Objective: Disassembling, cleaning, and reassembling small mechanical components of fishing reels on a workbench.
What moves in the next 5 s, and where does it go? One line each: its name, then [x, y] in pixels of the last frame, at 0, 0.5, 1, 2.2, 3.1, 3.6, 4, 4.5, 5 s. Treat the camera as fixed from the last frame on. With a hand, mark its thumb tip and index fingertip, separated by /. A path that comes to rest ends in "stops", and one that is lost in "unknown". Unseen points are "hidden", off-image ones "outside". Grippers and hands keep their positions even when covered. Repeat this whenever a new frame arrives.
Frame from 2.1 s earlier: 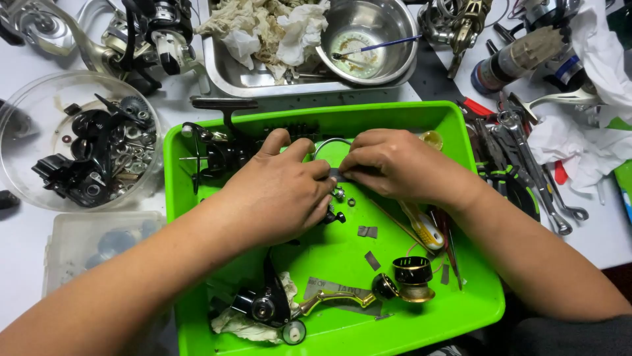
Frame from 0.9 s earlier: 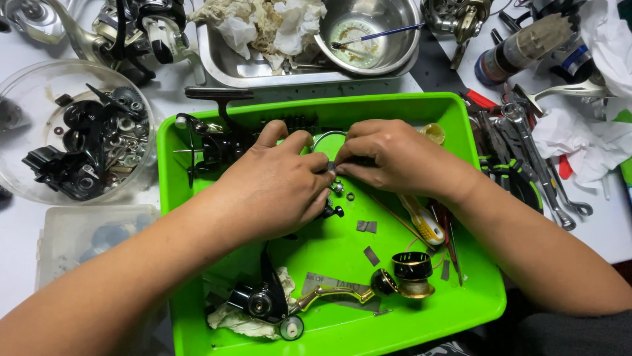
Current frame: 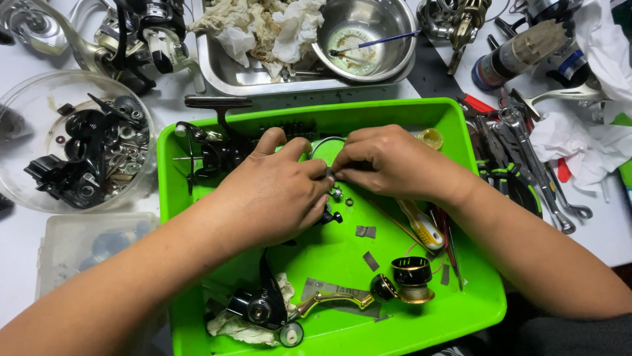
small metal line roller: [332, 172] [333, 170] [334, 171] [335, 172] [333, 173] [334, 172] [342, 161] [354, 140] [355, 151]
left hand: [330, 198]/[315, 189] [331, 199]/[314, 189] [332, 198]/[311, 191] [331, 197]/[319, 186] [330, 198]/[317, 187] [331, 197]/[313, 191] [331, 198]/[314, 189] [340, 175]/[317, 177] [354, 167]/[350, 156]
right hand: [339, 174]/[334, 172] [336, 174]/[336, 169] [336, 174]/[339, 167] [344, 177]/[333, 168] [343, 178]/[333, 166] [340, 177]/[336, 169] [341, 165]/[343, 159] [359, 138]/[351, 126] [360, 158]/[356, 134]

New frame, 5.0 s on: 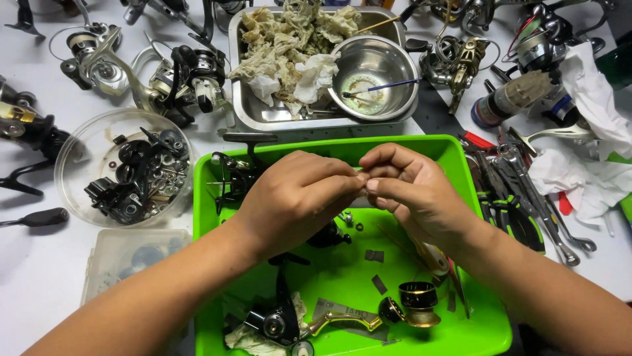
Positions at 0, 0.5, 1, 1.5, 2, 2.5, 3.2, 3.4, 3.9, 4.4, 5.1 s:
small metal line roller: [363, 180] [365, 182] [358, 173] [352, 172] [329, 148] [287, 101] [334, 138] [333, 136] [326, 128] [343, 134] hidden
small crumpled white tissue: [315, 77] [315, 77] [315, 77] [315, 77] [315, 77] [312, 78] [343, 150] [346, 154] [363, 156] [365, 162] [351, 154]
left hand: [363, 193]/[359, 184] [358, 195]/[355, 188] [349, 177]/[358, 172] [346, 170]/[356, 161] [329, 158]/[328, 139] [288, 119]/[281, 94] [327, 148]/[328, 128] [326, 141]/[324, 120] [320, 136]/[321, 118] [337, 148]/[339, 126] [331, 146]/[336, 140]
right hand: [368, 186]/[365, 165] [371, 187]/[366, 166] [365, 176]/[355, 169] [368, 186]/[357, 182] [374, 113]/[367, 109] [327, 64]/[329, 65] [344, 152]/[339, 116] [340, 146]/[339, 128] [359, 128]/[348, 113] [346, 141]/[345, 122] [333, 167]/[327, 128]

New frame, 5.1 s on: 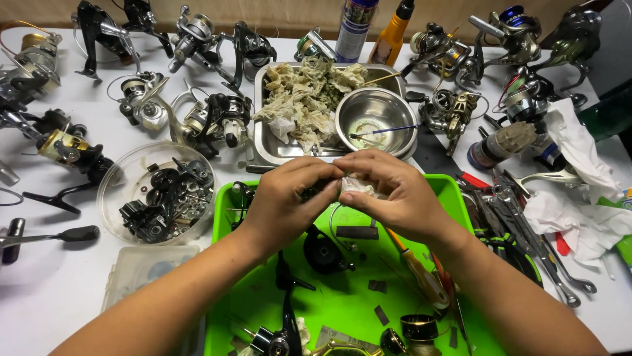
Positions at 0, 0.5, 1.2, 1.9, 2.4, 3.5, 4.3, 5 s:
small metal line roller: hidden hidden [340, 166] [343, 174] [344, 174] [342, 170] [347, 178] [346, 177]
small crumpled white tissue: [357, 188] [368, 191] [383, 174] [391, 176] [388, 176] hidden [354, 180] [372, 189]
left hand: [339, 180]/[344, 175] [343, 181]/[348, 177] [335, 169]/[341, 155] [341, 179]/[343, 163] [340, 182]/[342, 165] [339, 178]/[339, 161] [348, 190]/[345, 170] [343, 186]/[342, 168]
right hand: [341, 198]/[337, 164] [348, 192]/[346, 183] [359, 177]/[359, 163] [361, 180]/[360, 169] [362, 169]/[356, 165] [365, 172]/[357, 154] [351, 175]/[347, 174] [352, 183]/[351, 159]

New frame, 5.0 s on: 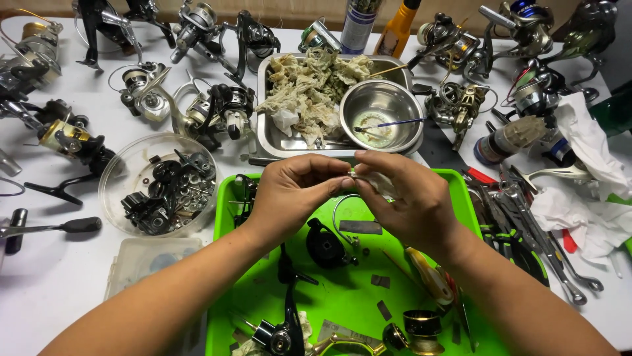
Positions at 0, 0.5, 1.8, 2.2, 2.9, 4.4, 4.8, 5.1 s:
small crumpled white tissue: [379, 185] hidden [366, 188] [373, 186] [366, 181] [375, 179] stops
left hand: [349, 182]/[348, 163] [350, 183]/[348, 167] [343, 176]/[348, 175] [342, 174]/[346, 174] [341, 172]/[345, 175] [339, 171]/[341, 172] [348, 179]/[346, 152] [344, 175]/[347, 160]
right hand: [358, 179]/[357, 155] [354, 179]/[352, 175] [350, 180]/[344, 178] [351, 179]/[345, 175] [353, 175]/[345, 180] [348, 184]/[346, 161] [354, 178]/[355, 159] [351, 175]/[354, 157]

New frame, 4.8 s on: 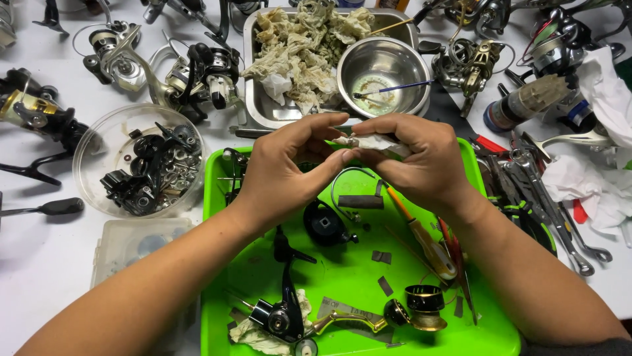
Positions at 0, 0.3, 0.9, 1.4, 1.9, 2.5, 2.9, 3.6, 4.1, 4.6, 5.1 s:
small metal line roller: [353, 141] [348, 142] [344, 135] [331, 128] [344, 141] [364, 158] [364, 162] [383, 183] [383, 198] [379, 192] [375, 186]
small crumpled white tissue: [378, 144] [378, 146] [384, 139] [348, 68] [309, 89] stops
curved silver bail wire: [335, 178] [335, 178] [335, 178] [335, 178] [335, 178] [335, 178] [335, 178] [335, 178] [335, 178] [338, 206] [354, 195]
left hand: [346, 151]/[344, 120] [342, 146]/[345, 129] [339, 140]/[340, 124] [326, 135]/[334, 121] [335, 148]/[343, 134] [356, 165]/[362, 150] [363, 167]/[363, 157] [344, 151]/[343, 168] [337, 163]/[368, 136] [342, 178]/[369, 171] [371, 206]/[379, 173]
right hand: [353, 149]/[354, 128] [351, 146]/[354, 125] [365, 139]/[364, 122] [369, 80]/[343, 25] [359, 115]/[359, 110] [371, 160]/[364, 148] [369, 166]/[355, 146] [386, 186]/[368, 181] [389, 210]/[377, 199] [358, 226]/[368, 206] [377, 190]/[375, 175]

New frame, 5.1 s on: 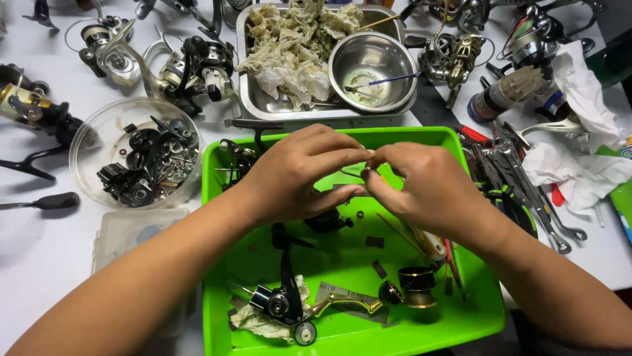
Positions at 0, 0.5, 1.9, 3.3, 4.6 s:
small metal line roller: [366, 172] hidden [359, 133] [365, 131] [354, 142]
curved silver bail wire: [348, 172] [331, 170] [313, 166] [307, 173] [308, 176]
left hand: [363, 189]/[370, 157] [337, 136]/[347, 131] [340, 129]/[351, 131] [340, 131]/[349, 134] [341, 135]/[348, 141]
right hand: [369, 175]/[366, 161] [367, 139]/[359, 145] [371, 137]/[363, 122] [366, 146]/[376, 107] [358, 151]/[366, 113]

